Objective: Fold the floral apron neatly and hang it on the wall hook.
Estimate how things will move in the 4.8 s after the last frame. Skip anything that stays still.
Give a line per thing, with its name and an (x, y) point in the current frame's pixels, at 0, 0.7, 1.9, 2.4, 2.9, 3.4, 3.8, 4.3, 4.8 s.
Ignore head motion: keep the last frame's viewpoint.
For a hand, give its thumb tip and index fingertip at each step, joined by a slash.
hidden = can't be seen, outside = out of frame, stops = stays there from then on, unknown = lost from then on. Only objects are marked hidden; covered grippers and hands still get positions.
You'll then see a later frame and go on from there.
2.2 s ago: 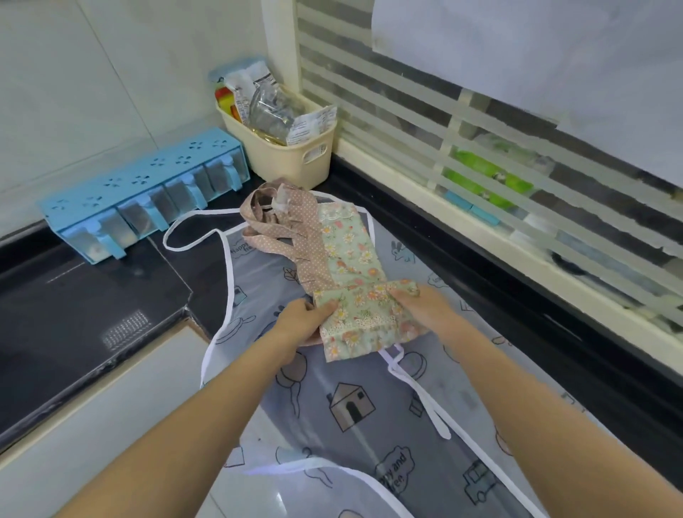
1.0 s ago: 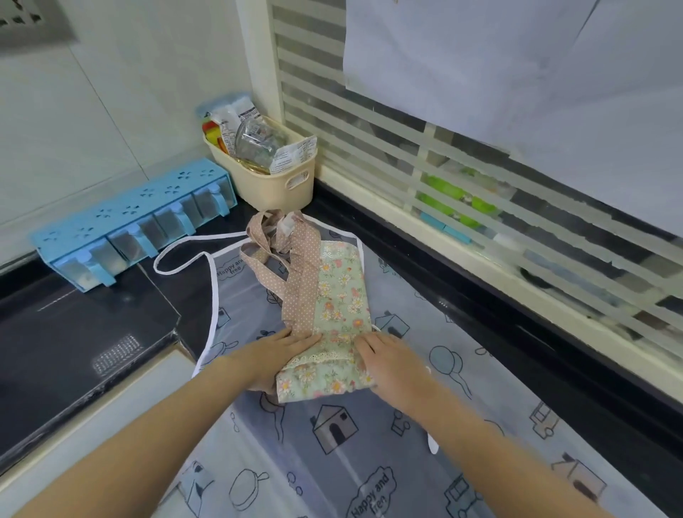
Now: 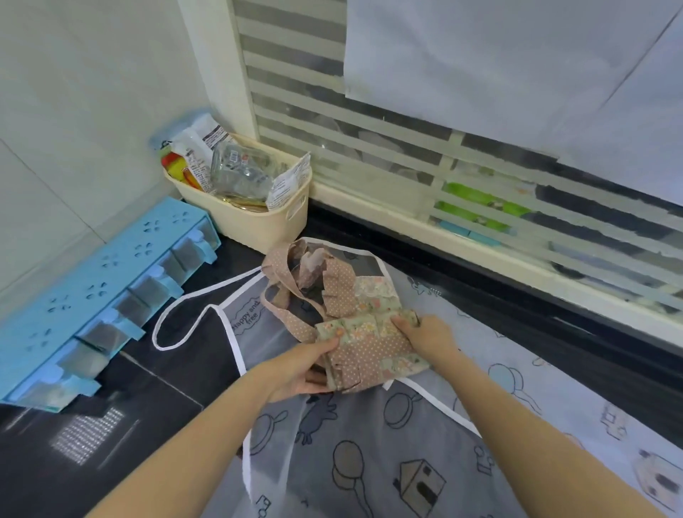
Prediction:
floral apron with pink dotted straps: (357, 333) (366, 338) (367, 332) (361, 336) (359, 321) (379, 322) (383, 323) (390, 322) (398, 321)
left hand: (341, 338)/(343, 352) (314, 325)/(326, 321) (332, 315)/(346, 304) (312, 322)/(351, 291) (317, 331)/(338, 313) (365, 302)/(356, 299) (376, 310)/(350, 282) (372, 319)/(348, 294) (374, 320)/(351, 293)
right hand: (392, 313)/(406, 338) (397, 309)/(412, 295) (364, 398)/(347, 322) (385, 404)/(362, 321) (399, 345)/(372, 316) (398, 312)/(388, 298) (341, 255)/(359, 247) (385, 213)/(390, 208) (442, 245)/(446, 230)

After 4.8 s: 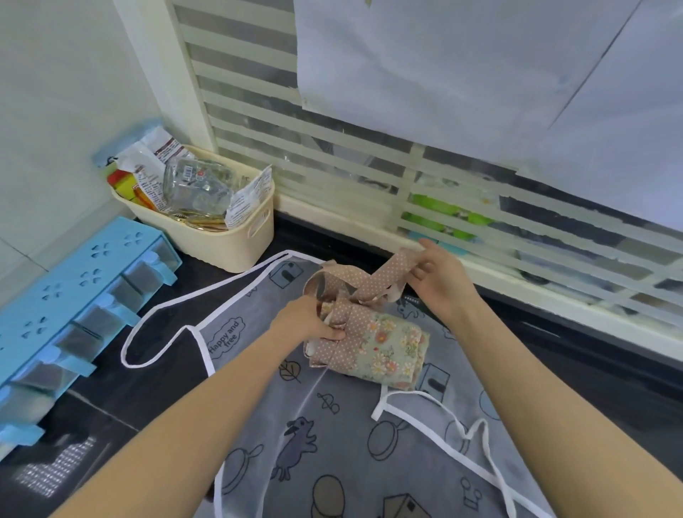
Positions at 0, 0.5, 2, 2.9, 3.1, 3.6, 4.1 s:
floral apron with pink dotted straps: (368, 337) (381, 344) (399, 302) (394, 291) (397, 284) (402, 274) (418, 270)
left hand: (345, 338)/(321, 309) (354, 327)/(360, 292) (339, 308)/(360, 283) (392, 282)/(388, 255) (386, 277)/(388, 246) (387, 273)/(388, 239) (359, 304)/(381, 267)
right hand: (408, 259)/(413, 242) (400, 290)/(393, 273) (410, 307)/(421, 302) (436, 304)/(431, 288) (443, 290)/(433, 283) (447, 258)/(437, 255) (446, 268)/(436, 272)

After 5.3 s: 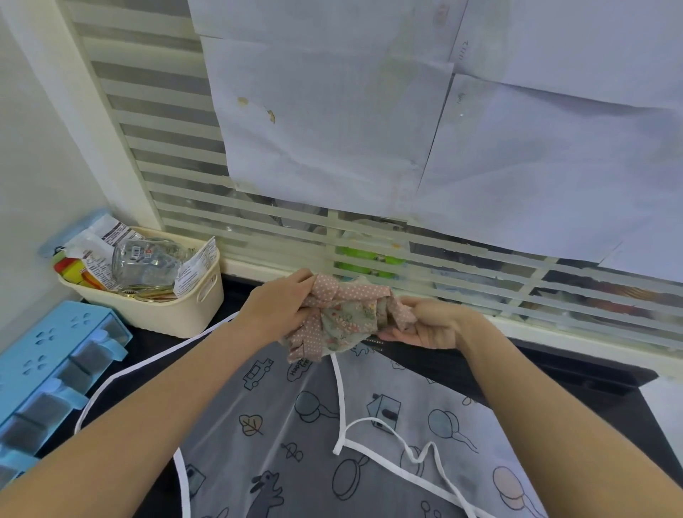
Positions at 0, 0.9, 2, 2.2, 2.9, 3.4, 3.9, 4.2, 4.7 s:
floral apron with pink dotted straps: (341, 317) (341, 299) (318, 299) (312, 291) (328, 329) (340, 334) (337, 320) (344, 324) (316, 338)
left hand: (318, 300)/(318, 278) (321, 290)/(317, 274) (285, 271)/(289, 256) (288, 268)/(291, 255) (302, 315)/(313, 304) (324, 310)/(331, 287) (327, 286)/(324, 267) (327, 279)/(326, 277) (330, 288)/(329, 278)
right hand: (387, 319)/(375, 309) (386, 306)/(376, 297) (387, 329)/(396, 314) (363, 240)/(346, 249) (351, 287)/(347, 302) (355, 256)/(355, 285) (355, 275)/(344, 294) (370, 259)/(361, 283) (318, 319)/(306, 268)

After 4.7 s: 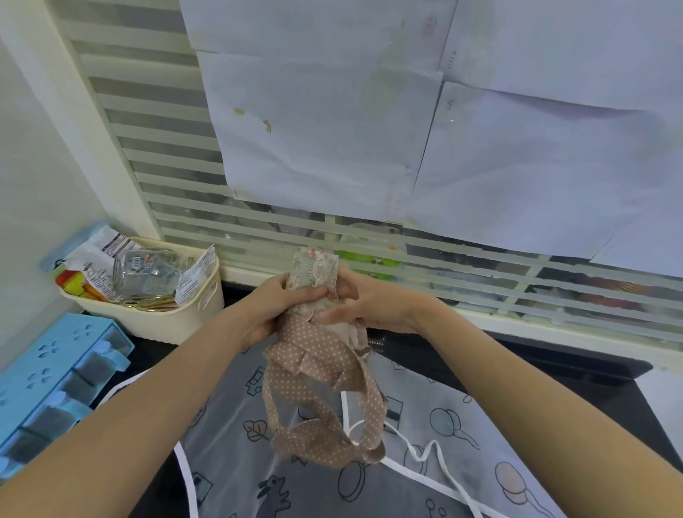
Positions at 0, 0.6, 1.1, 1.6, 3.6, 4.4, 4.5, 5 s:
floral apron with pink dotted straps: (318, 342) (300, 303) (292, 278) (282, 232) (295, 282) (277, 274) (270, 272) (250, 274)
left hand: (330, 292)/(328, 282) (297, 265)/(288, 254) (264, 243)/(253, 235) (258, 207)/(253, 213) (306, 245)/(300, 262) (256, 244)/(266, 255) (244, 239)/(259, 252) (228, 240)/(238, 261)
right hand: (319, 323)/(306, 273) (313, 349)/(312, 311) (361, 271)/(376, 282) (366, 312)/(362, 316) (385, 273)/(385, 275) (394, 228)/(379, 230) (388, 236)/(374, 237) (374, 263)/(379, 281)

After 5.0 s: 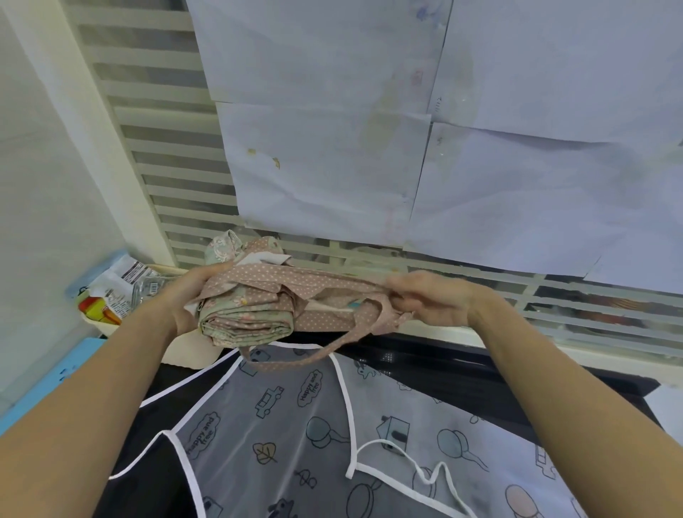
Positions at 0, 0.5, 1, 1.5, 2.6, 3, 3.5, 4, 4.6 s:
floral apron with pink dotted straps: (261, 297) (269, 292) (281, 295) (263, 324) (288, 279) (299, 284) (311, 302) (307, 312) (307, 323)
left hand: (240, 265)/(250, 285) (244, 267)/(275, 270) (250, 265)/(280, 265) (239, 315)/(271, 311) (280, 228)/(286, 241) (307, 223)/(315, 216) (345, 240)/(362, 228) (331, 257)/(346, 254) (317, 276)/(326, 275)
right hand: (375, 284)/(380, 301) (390, 269)/(394, 273) (387, 272)/(372, 286) (378, 244)/(353, 219) (387, 259)/(374, 247) (387, 324)/(376, 306) (292, 380)/(277, 389) (349, 322)/(351, 311) (351, 292)/(328, 288)

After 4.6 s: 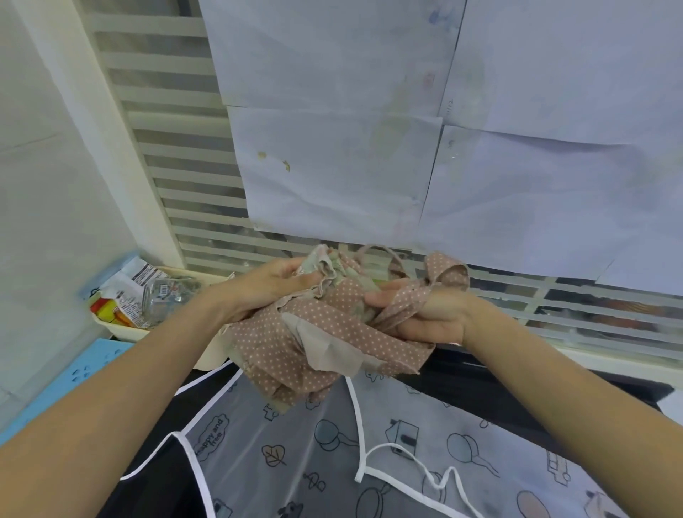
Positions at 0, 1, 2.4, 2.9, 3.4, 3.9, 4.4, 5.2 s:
floral apron with pink dotted straps: (320, 326) (347, 340) (429, 384) (394, 378) (395, 344) (425, 350) (384, 300) (383, 326)
left hand: (330, 279)/(337, 278) (366, 295)/(373, 292) (421, 321)/(421, 306) (407, 305)/(395, 309) (391, 302)/(390, 304) (377, 264)/(368, 259) (389, 310)/(380, 287) (382, 315)/(371, 293)
right hand: (364, 295)/(341, 291) (375, 320)/(367, 314) (406, 323)/(391, 330) (400, 333)/(391, 326) (409, 296)/(400, 293) (444, 298)/(443, 316) (440, 254)/(438, 270) (384, 298)/(401, 285)

